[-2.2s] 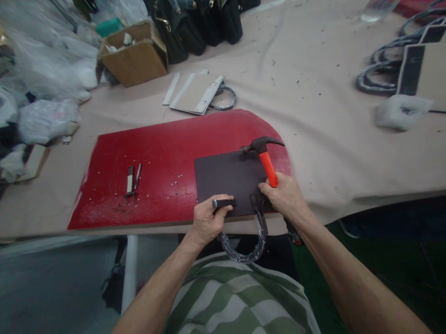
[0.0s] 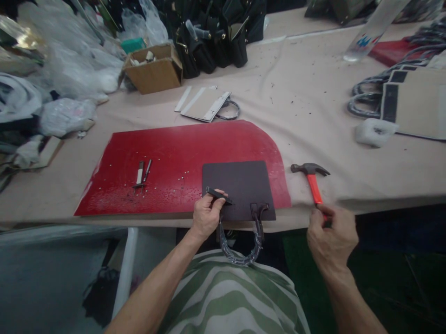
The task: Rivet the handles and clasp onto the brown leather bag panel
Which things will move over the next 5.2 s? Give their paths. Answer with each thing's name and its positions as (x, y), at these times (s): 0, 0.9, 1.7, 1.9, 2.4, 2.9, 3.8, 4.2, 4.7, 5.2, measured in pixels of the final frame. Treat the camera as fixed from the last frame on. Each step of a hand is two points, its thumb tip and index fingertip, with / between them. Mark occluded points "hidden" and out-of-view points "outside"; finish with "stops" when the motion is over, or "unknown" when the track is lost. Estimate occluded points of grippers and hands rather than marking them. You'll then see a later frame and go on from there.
flat dark metal punch: (219, 196) (227, 199) (226, 194) (225, 192) (225, 194) (226, 195) (222, 188) (224, 190) (227, 186) (232, 188)
left hand: (222, 198)/(224, 195) (235, 203)/(233, 200) (235, 197)/(232, 196) (234, 194)/(231, 194) (233, 198)/(231, 196) (234, 199)/(233, 197) (227, 194)/(228, 191) (227, 194)/(229, 193) (230, 193)/(232, 191) (234, 197)/(235, 194)
right hand: (316, 211)/(315, 207) (244, 221)/(241, 210) (243, 220)/(243, 206) (242, 220)/(242, 206) (242, 216)/(242, 201) (242, 217)/(241, 204) (235, 213)/(231, 217) (234, 212)/(230, 217) (233, 206)/(228, 219) (294, 215)/(292, 217)

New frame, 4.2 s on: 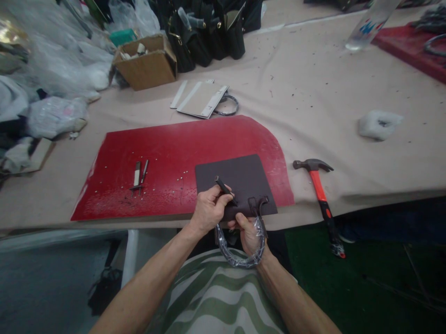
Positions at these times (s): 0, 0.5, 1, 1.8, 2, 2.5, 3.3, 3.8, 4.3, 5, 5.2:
claw hammer with orange and black handle: (321, 195) (321, 195) (321, 195) (323, 190) (347, 176) (279, 205) (258, 175) stops
flat dark metal punch: (225, 189) (228, 185) (234, 188) (236, 188) (235, 190) (236, 192) (230, 188) (166, 168) (166, 177) stops
thin round metal punch: (145, 170) (145, 170) (145, 170) (145, 170) (145, 170) (145, 170) (145, 170) (145, 170) (145, 162) (214, 183) (223, 186)
left hand: (229, 194)/(231, 192) (231, 193)/(234, 191) (236, 196)/(237, 194) (236, 197)/(238, 194) (236, 197)/(238, 194) (237, 198)/(239, 196) (234, 196)/(236, 194) (168, 175)/(165, 179) (148, 166)/(145, 167) (221, 187)/(216, 178) (229, 186)/(225, 186)
right hand: (236, 212)/(232, 217) (235, 206)/(231, 219) (298, 213)/(296, 215) (316, 185)/(318, 192) (331, 187)/(326, 200) (295, 207)/(299, 216) (253, 181)/(258, 182) (255, 181)/(260, 184) (254, 176)/(260, 183) (254, 181)/(260, 183) (254, 181)/(260, 182)

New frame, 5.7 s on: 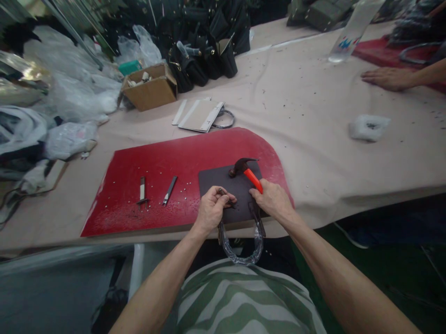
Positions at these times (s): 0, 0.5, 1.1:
claw hammer with orange and black handle: (256, 184) (257, 182) (268, 207)
left hand: (230, 194)/(225, 194) (232, 202)/(236, 203) (235, 206)/(241, 204)
right hand: (252, 189)/(259, 189) (255, 186)/(259, 192) (276, 213)/(286, 224)

